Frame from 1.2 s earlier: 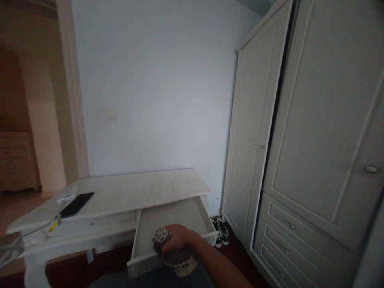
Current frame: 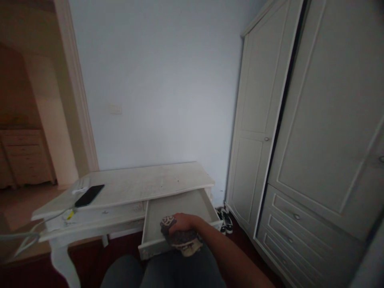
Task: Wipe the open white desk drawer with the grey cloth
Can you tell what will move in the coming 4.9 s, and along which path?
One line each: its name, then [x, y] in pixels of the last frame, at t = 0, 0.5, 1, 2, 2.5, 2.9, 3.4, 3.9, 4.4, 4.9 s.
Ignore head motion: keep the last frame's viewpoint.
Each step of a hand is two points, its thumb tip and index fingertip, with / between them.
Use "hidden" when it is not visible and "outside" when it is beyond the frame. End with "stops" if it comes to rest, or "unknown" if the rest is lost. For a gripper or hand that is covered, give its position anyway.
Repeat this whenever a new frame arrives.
grey patterned cloth: [176, 234] [178, 236] [193, 229] [163, 236] [201, 225] [203, 221] [166, 236] [209, 224] [210, 226] [196, 219]
right hand: [168, 237]/[167, 231] [172, 243]/[169, 226] [192, 239]/[187, 220] [168, 251]/[166, 227] [199, 239]/[198, 218] [201, 231]/[200, 215] [167, 255]/[167, 227] [206, 238]/[205, 217] [209, 234]/[210, 218] [192, 223]/[198, 211]

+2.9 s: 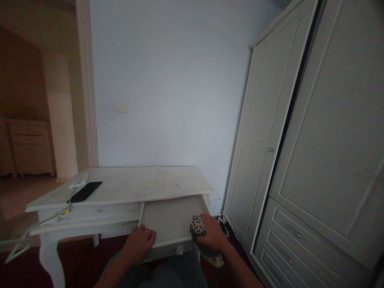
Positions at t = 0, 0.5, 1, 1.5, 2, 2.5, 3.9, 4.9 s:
grey patterned cloth: [200, 231] [160, 244] [206, 234] [206, 236] [192, 227] [204, 225] stops
left hand: [152, 236]/[154, 239] [151, 238]/[152, 241] [152, 237]/[153, 239] [157, 249]/[157, 247] [161, 234]/[160, 230] [163, 230]/[159, 233] [155, 227]/[158, 227] [155, 228]/[158, 228]
right hand: [196, 241]/[197, 224] [158, 265]/[161, 234] [202, 249]/[202, 227] [204, 245]/[207, 228] [188, 231]/[195, 220] [199, 232]/[204, 219] [198, 233]/[201, 215] [206, 232]/[202, 214]

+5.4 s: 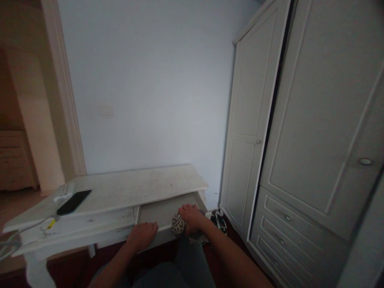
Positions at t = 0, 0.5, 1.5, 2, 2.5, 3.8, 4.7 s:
grey patterned cloth: [179, 225] [197, 218] [186, 224] [186, 224] [186, 224] [185, 230] [195, 221]
right hand: [187, 235]/[179, 215] [202, 230]/[193, 210] [191, 232]/[184, 217] [190, 232]/[184, 216] [190, 232]/[184, 216] [185, 238]/[185, 220] [191, 221]/[196, 213]

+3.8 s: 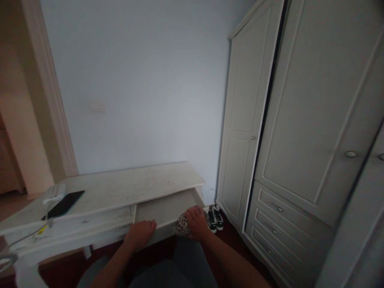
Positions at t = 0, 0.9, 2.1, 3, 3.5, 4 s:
grey patterned cloth: [183, 226] [193, 217] [167, 226] [147, 239] [154, 234] [167, 230]
left hand: [149, 230]/[153, 227] [149, 230]/[153, 228] [152, 213]/[155, 224] [147, 208]/[154, 211] [146, 206]/[155, 212] [157, 221]/[155, 226]
right hand: [183, 234]/[183, 217] [189, 218]/[194, 209] [171, 235]/[166, 215] [143, 248]/[140, 217] [153, 245]/[151, 217] [169, 239]/[163, 217]

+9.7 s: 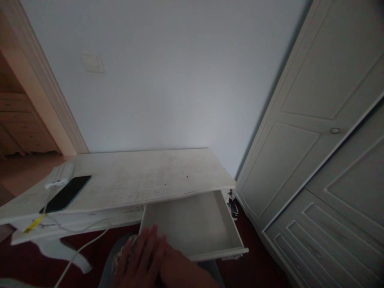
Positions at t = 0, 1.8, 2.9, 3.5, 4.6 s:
grey patterned cloth: [127, 253] [147, 223] [171, 237] [161, 241] [175, 248]
left hand: [148, 267]/[163, 240] [149, 222]/[140, 210] [176, 244]/[172, 230] [165, 248]/[158, 232] [176, 270]/[174, 234]
right hand: outside/[141, 241] [185, 259]/[193, 249] [185, 258]/[193, 248] [186, 258]/[194, 246] [170, 276]/[174, 234]

